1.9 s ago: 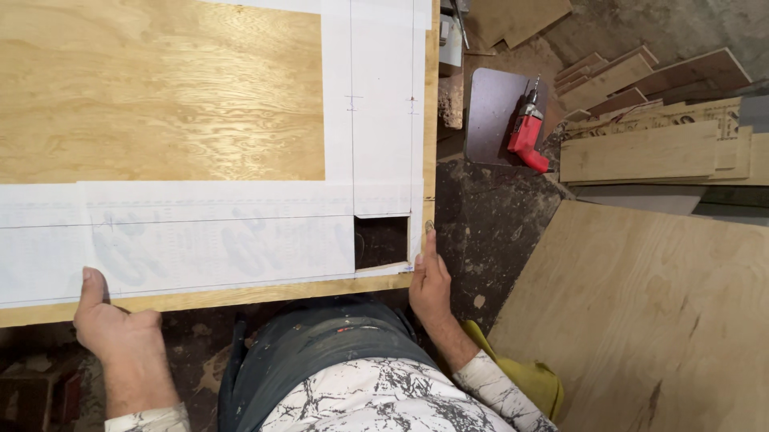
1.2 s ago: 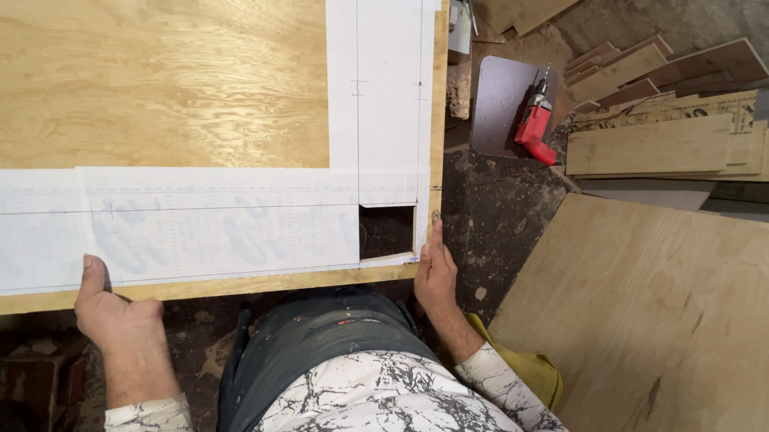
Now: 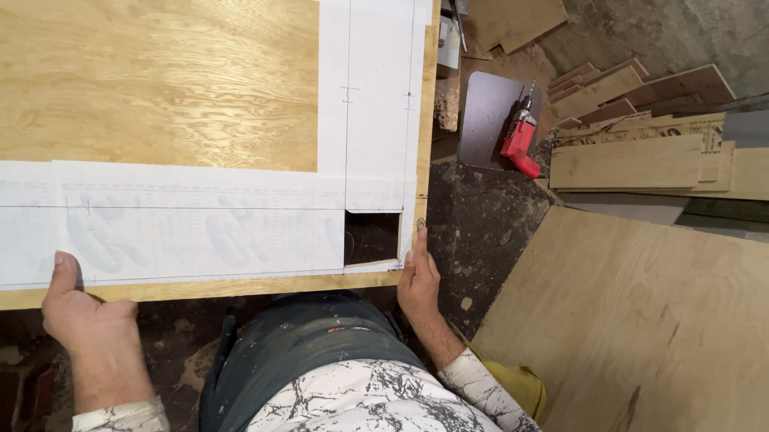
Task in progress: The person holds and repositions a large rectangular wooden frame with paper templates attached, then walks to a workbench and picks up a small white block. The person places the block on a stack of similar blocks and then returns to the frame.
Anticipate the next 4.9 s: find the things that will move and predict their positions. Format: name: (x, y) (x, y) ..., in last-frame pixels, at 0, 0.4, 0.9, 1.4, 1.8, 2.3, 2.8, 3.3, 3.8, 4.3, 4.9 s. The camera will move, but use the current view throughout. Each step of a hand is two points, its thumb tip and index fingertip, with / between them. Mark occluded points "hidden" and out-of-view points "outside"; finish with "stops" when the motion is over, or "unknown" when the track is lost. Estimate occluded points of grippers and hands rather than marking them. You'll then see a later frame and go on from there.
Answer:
plywood panel with paper templates and square cutouts: (197, 128) (197, 130) (194, 128) (196, 124) (196, 125) (200, 117) (196, 105) (197, 98) (195, 91) (196, 84) (194, 76)
left hand: (60, 256)/(72, 242) (63, 258)/(74, 246) (63, 254)/(74, 241) (62, 249)/(74, 235) (66, 254)/(78, 242) (66, 235)/(78, 223) (63, 226)/(76, 214) (61, 216)/(75, 203) (62, 210)/(75, 199) (63, 206)/(78, 195) (62, 196)/(76, 189)
right hand: (411, 256)/(423, 229) (413, 254)/(425, 228) (411, 251)/(424, 225) (411, 249)/(424, 223) (412, 248)/(425, 221) (412, 239)/(425, 213) (411, 233)/(424, 206) (411, 226)/(424, 200) (413, 220)/(426, 194) (413, 215)/(426, 188) (413, 206)/(427, 179)

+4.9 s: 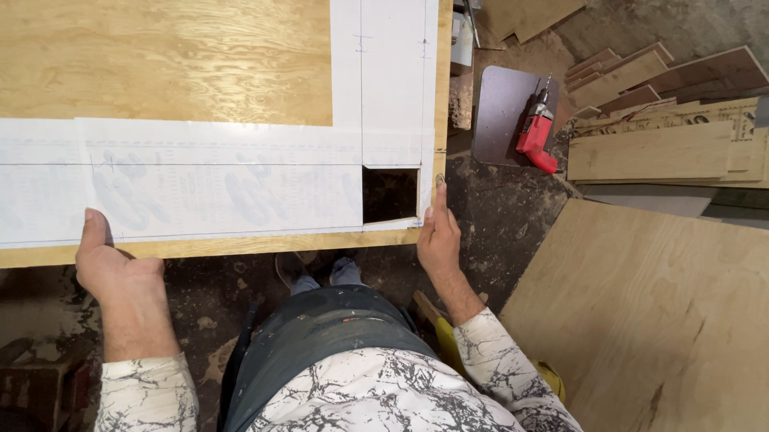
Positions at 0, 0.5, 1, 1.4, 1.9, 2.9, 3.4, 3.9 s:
plywood panel with paper templates and square cutouts: (210, 92) (211, 82) (212, 72) (212, 69) (212, 61) (215, 59) (218, 64) (219, 71)
left hand: (90, 217)/(103, 208) (91, 203)/(103, 193) (89, 194)/(102, 185) (88, 189)/(102, 179) (88, 179)/(101, 171) (85, 164)/(98, 155) (83, 158)/(96, 147) (84, 157)/(96, 146)
right hand: (430, 211)/(444, 184) (432, 202)/(445, 174) (432, 193)/(445, 166) (433, 189)/(446, 161) (432, 183)/(447, 155) (432, 170)/(446, 143) stops

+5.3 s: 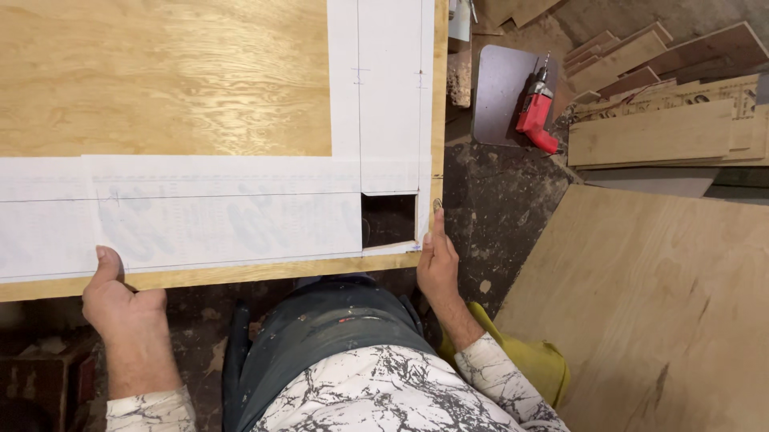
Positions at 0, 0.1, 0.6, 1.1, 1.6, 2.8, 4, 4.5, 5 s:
plywood panel with paper templates and square cutouts: (211, 118) (210, 122) (200, 104) (188, 117) (172, 146) (171, 121) (171, 108) (175, 107) (181, 106)
left hand: (100, 246)/(111, 240) (99, 251)/(109, 245) (71, 249)/(93, 244) (63, 264)/(82, 260) (30, 298)/(60, 286) (87, 258)/(103, 254) (77, 264)/(92, 262) (86, 265)/(94, 264) (90, 261)/(99, 265)
right hand: (428, 238)/(440, 211) (427, 244)/(439, 216) (417, 260)/(431, 231) (447, 217)/(450, 212) (453, 44)/(456, 8) outside unknown

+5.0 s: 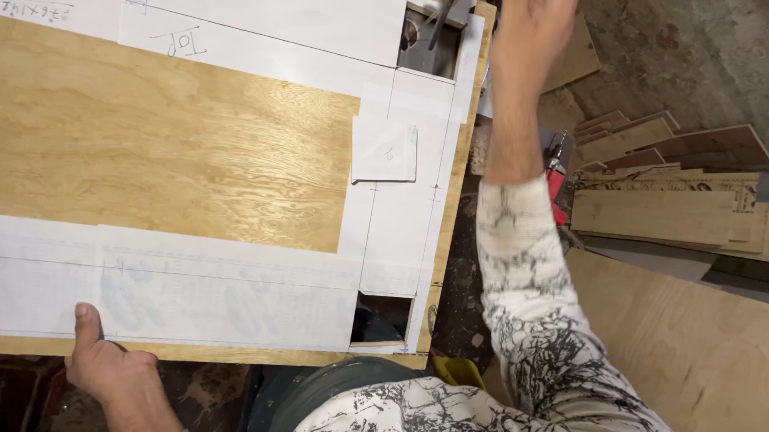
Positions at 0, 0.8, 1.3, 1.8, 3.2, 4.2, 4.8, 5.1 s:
plywood panel with paper templates and square cutouts: (198, 156) (218, 160) (205, 163) (197, 142) outside outside outside outside
small white square block: (384, 151) (499, 182) (525, 160) (525, 160) (525, 160) hidden hidden hidden
left hand: (81, 305)/(89, 305) (61, 301)/(92, 287) (47, 307)/(64, 286) (89, 285)/(106, 281) outside outside outside outside
right hand: outside (483, 197)/(537, 179) (434, 218)/(432, 215) (442, 205)/(426, 219) (361, 410)/(375, 407) outside outside outside

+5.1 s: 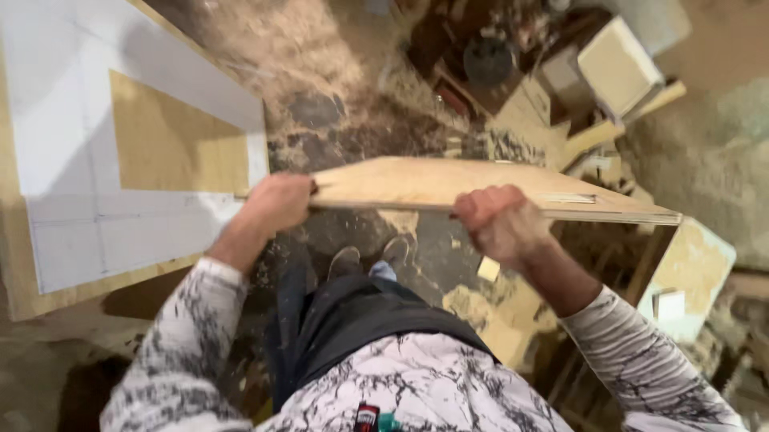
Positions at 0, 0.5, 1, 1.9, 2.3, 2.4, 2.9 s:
plywood panel with paper templates and square cutouts: (463, 186) (400, 169) (342, 150) outside outside outside outside
left hand: (316, 211)/(310, 206) (296, 269)/(294, 266) (282, 266)/(278, 267) (226, 38)/(217, 50) outside outside outside
right hand: (458, 208)/(477, 212) (516, 95)/(535, 66) outside outside outside outside outside

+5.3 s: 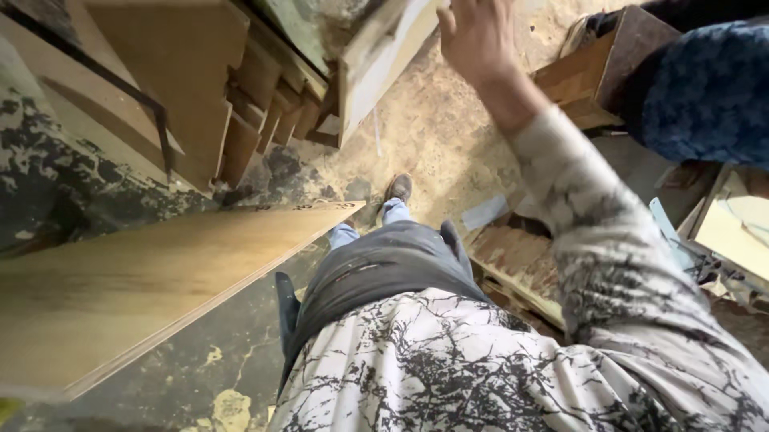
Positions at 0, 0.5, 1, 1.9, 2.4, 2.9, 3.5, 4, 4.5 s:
uncut plywood panel with paper templates: (156, 282) (226, 194) (304, 149) (363, 343) hidden hidden hidden hidden hidden
left hand: (105, 263)/(101, 263) (211, 195)/(202, 195) (268, 111)/(243, 99) (380, 395)/(391, 385) outside outside outside outside unknown

